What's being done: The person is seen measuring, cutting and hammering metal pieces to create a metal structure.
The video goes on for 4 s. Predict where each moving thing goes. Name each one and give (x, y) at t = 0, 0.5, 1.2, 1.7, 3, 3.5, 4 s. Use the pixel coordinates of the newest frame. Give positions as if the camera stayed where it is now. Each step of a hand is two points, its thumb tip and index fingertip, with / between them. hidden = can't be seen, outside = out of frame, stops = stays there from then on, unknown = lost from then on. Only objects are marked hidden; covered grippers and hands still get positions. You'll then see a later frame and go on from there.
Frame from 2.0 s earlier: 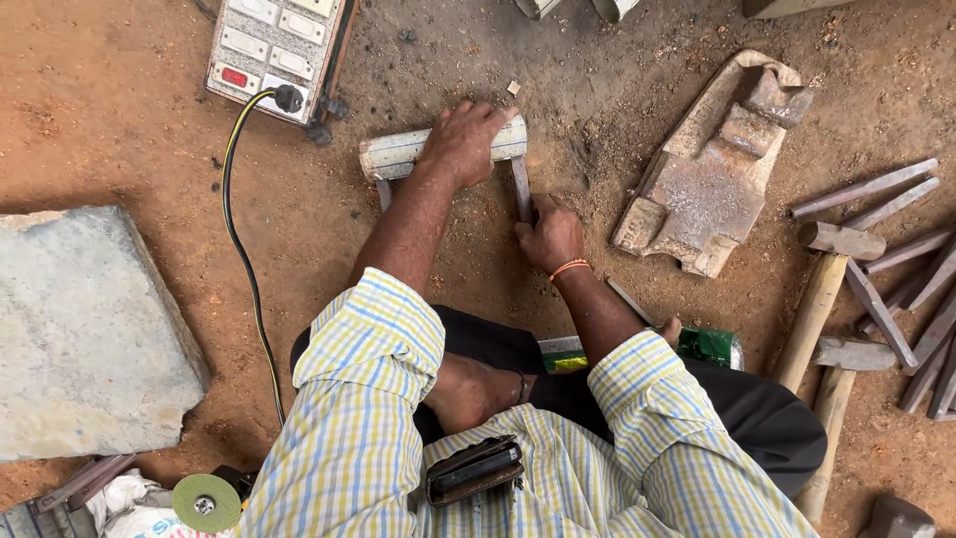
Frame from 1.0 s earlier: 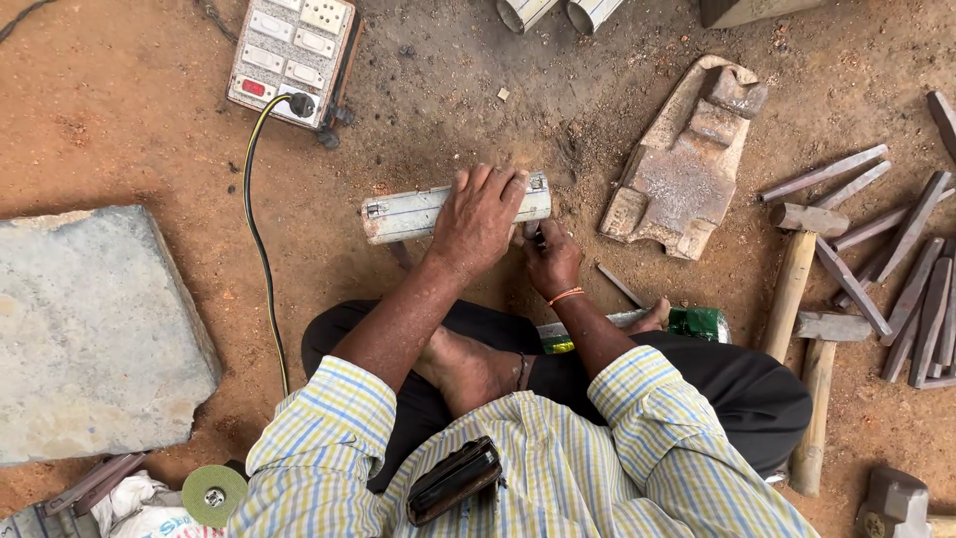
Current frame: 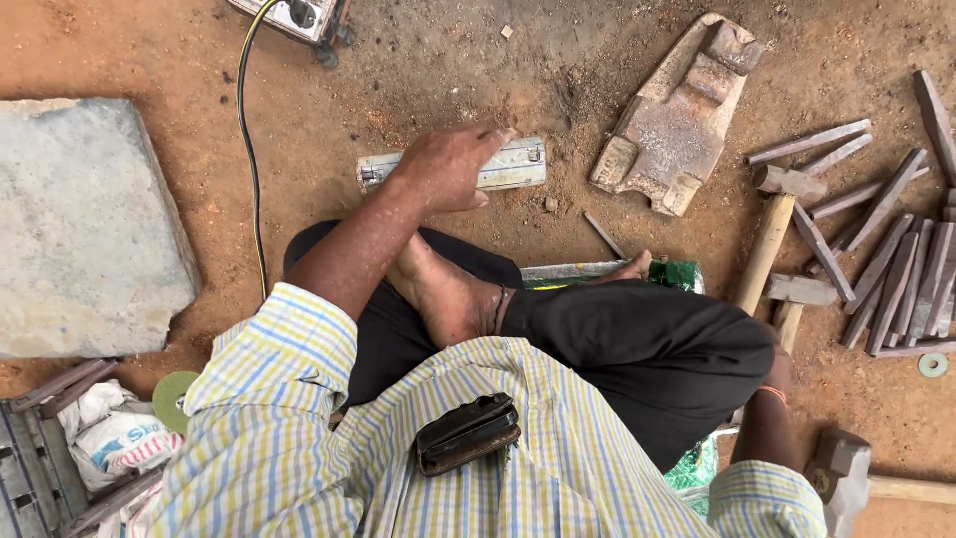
white slotted metal pipe: (451, 167) (452, 154) (453, 156) (454, 157) (440, 87) (447, 93) (471, 102)
square metal bar: hidden hidden hidden hidden (509, 160) (526, 158) (534, 161)
square metal bar: hidden hidden hidden hidden hidden (396, 164) (429, 176)
wooden-handled hammer with rusty head: (768, 244) (839, 252) (593, 216) (601, 200) (788, 256) stops
left hand: (485, 202)/(507, 124) (482, 188)/(482, 130) (478, 182)/(486, 133) (479, 184)/(480, 126) (465, 118)/(498, 70) (401, 102)/(390, 61) (425, 117)/(421, 95)
right hand: (746, 331)/(753, 320) (771, 353)/(810, 335) (600, 305)/(626, 234) (620, 287)/(644, 213) (514, 215)/(523, 175) (501, 207)/(522, 163) (430, 230)/(441, 190)

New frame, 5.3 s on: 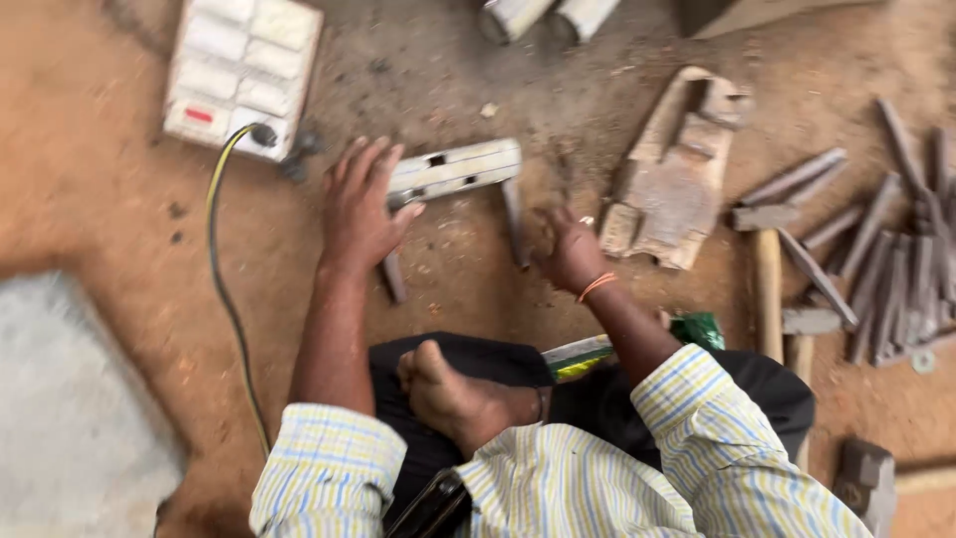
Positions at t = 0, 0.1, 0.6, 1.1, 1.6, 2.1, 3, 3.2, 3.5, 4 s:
white slotted metal pipe: (439, 173) (472, 175) (499, 235) (499, 235) hidden hidden (463, 181) (463, 173) (421, 158) (38, 367)
square metal bar: (514, 224) (544, 230) (575, 280) (575, 280) hidden hidden (530, 239) (533, 231) (514, 212) (181, 328)
square metal bar: (390, 269) (412, 270) (433, 304) (433, 304) hidden hidden hidden hidden (396, 281) (155, 458)
left hand: (423, 217)/(401, 152) (418, 210)/(398, 148) (380, 351)/(358, 332) (554, 364)/(555, 319) (600, 306)/(600, 288) unknown
right hand: (540, 258)/(546, 211) (573, 290)/(576, 244) (726, 372)/(746, 363) (735, 453)/(783, 423) (612, 503)/(641, 504) (581, 486)/(611, 484) (449, 340)/(385, 338) (454, 341)/(378, 347) (483, 314)/(460, 333) (489, 312)/(501, 340)

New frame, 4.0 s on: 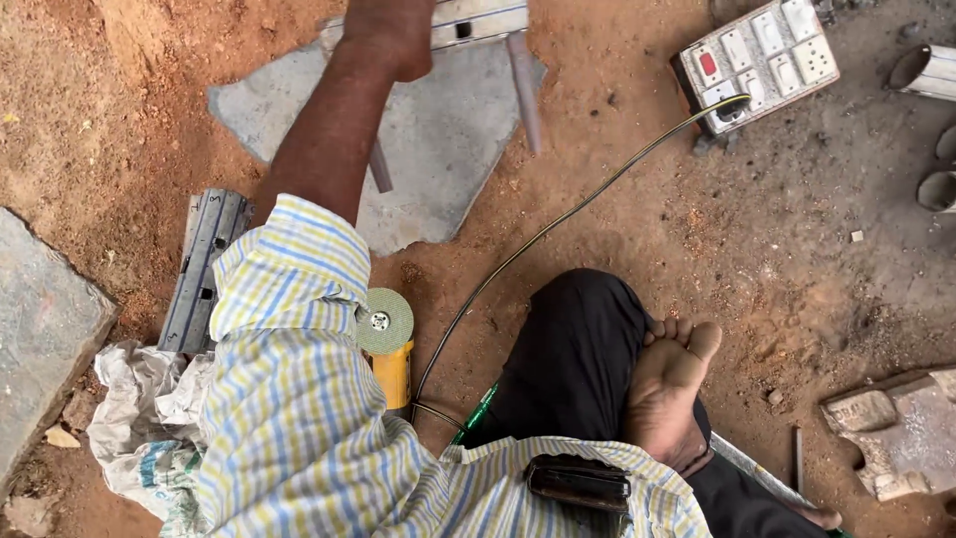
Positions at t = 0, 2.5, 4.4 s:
white slotted metal pipe: (426, 24) (323, 86) (344, 75)
square metal bar: (526, 94) (448, 78) (425, 87)
square metal bar: (376, 158) (340, 161) (351, 197)
left hand: (415, 55)/(427, 19) (299, 86)/(279, 85) (384, 91)/(344, 81)
right hand: (714, 317)/(692, 344) (743, 314)/(718, 317) (652, 268)/(651, 237)

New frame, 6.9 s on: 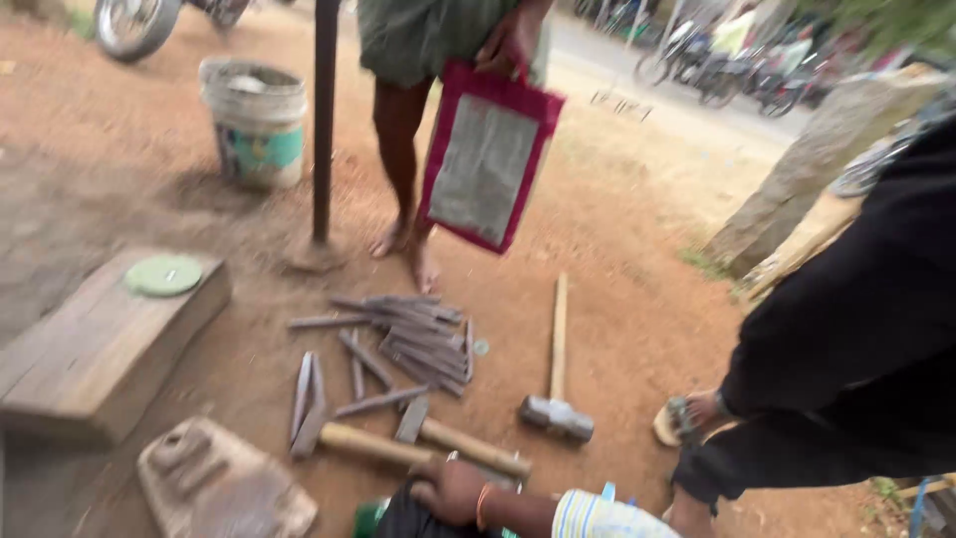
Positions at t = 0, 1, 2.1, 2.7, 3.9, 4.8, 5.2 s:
wooden-handled hammer with rusty head: (366, 444) (333, 458) (244, 450) (237, 466) (299, 532) hidden hidden
right hand: (424, 473)/(421, 451) (384, 510)/(383, 477) (272, 500)/(275, 478) (281, 495)/(278, 478) outside outside unknown

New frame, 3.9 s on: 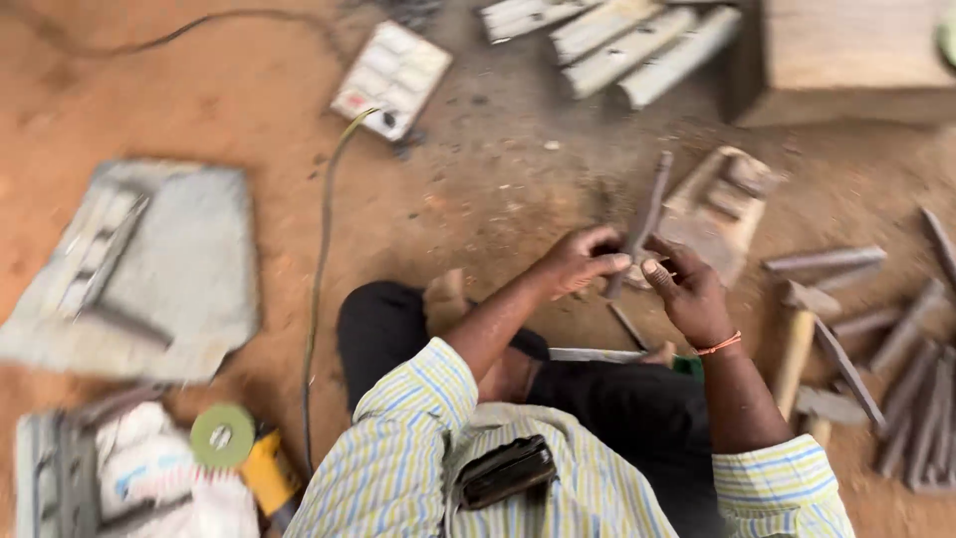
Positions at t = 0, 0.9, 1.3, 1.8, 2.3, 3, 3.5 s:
white slotted metal pipe: (102, 251) (142, 284) (149, 297) (154, 301) (156, 303) stops
square metal bar: (641, 227) (259, 249) (254, 254) (259, 259) (271, 267) stops
square metal bar: (131, 324) (150, 352) (156, 361) (164, 363) (179, 372) (200, 383) (208, 379)
left hand: (626, 262)/(630, 251) (222, 265)/(182, 224) (235, 277)/(194, 236) (235, 282)/(195, 237) (234, 279)/(192, 238) (163, 360)/(138, 349) (173, 356)/(149, 344)
right hand: (650, 268)/(656, 247) (287, 274)/(297, 255) (267, 270)/(271, 251) (275, 279)/(277, 255) (310, 288)/(297, 272) (308, 411)/(263, 406) (300, 399)/(260, 377)

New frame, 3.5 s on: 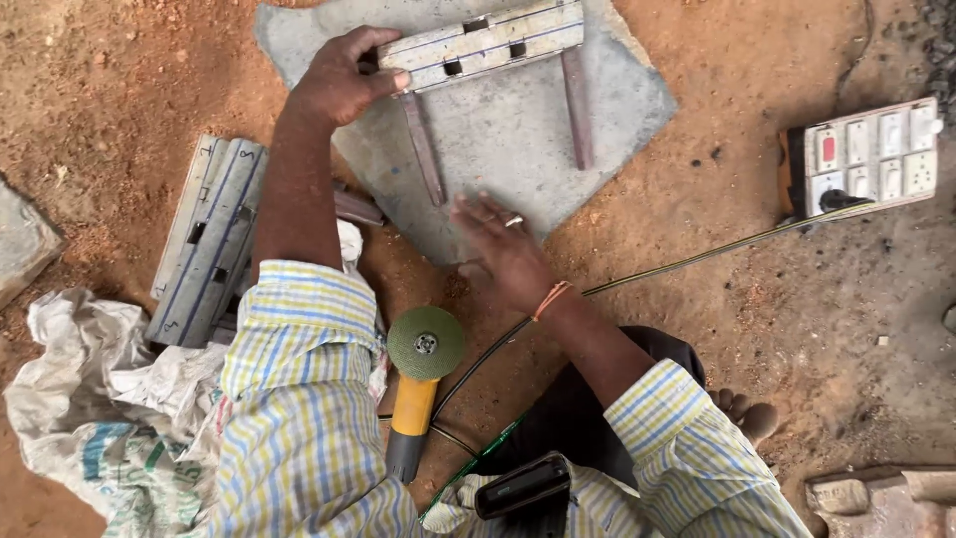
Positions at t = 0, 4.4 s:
left hand: (411, 82)/(396, 34) (770, 213)/(803, 186)
right hand: (474, 263)/(466, 207) outside

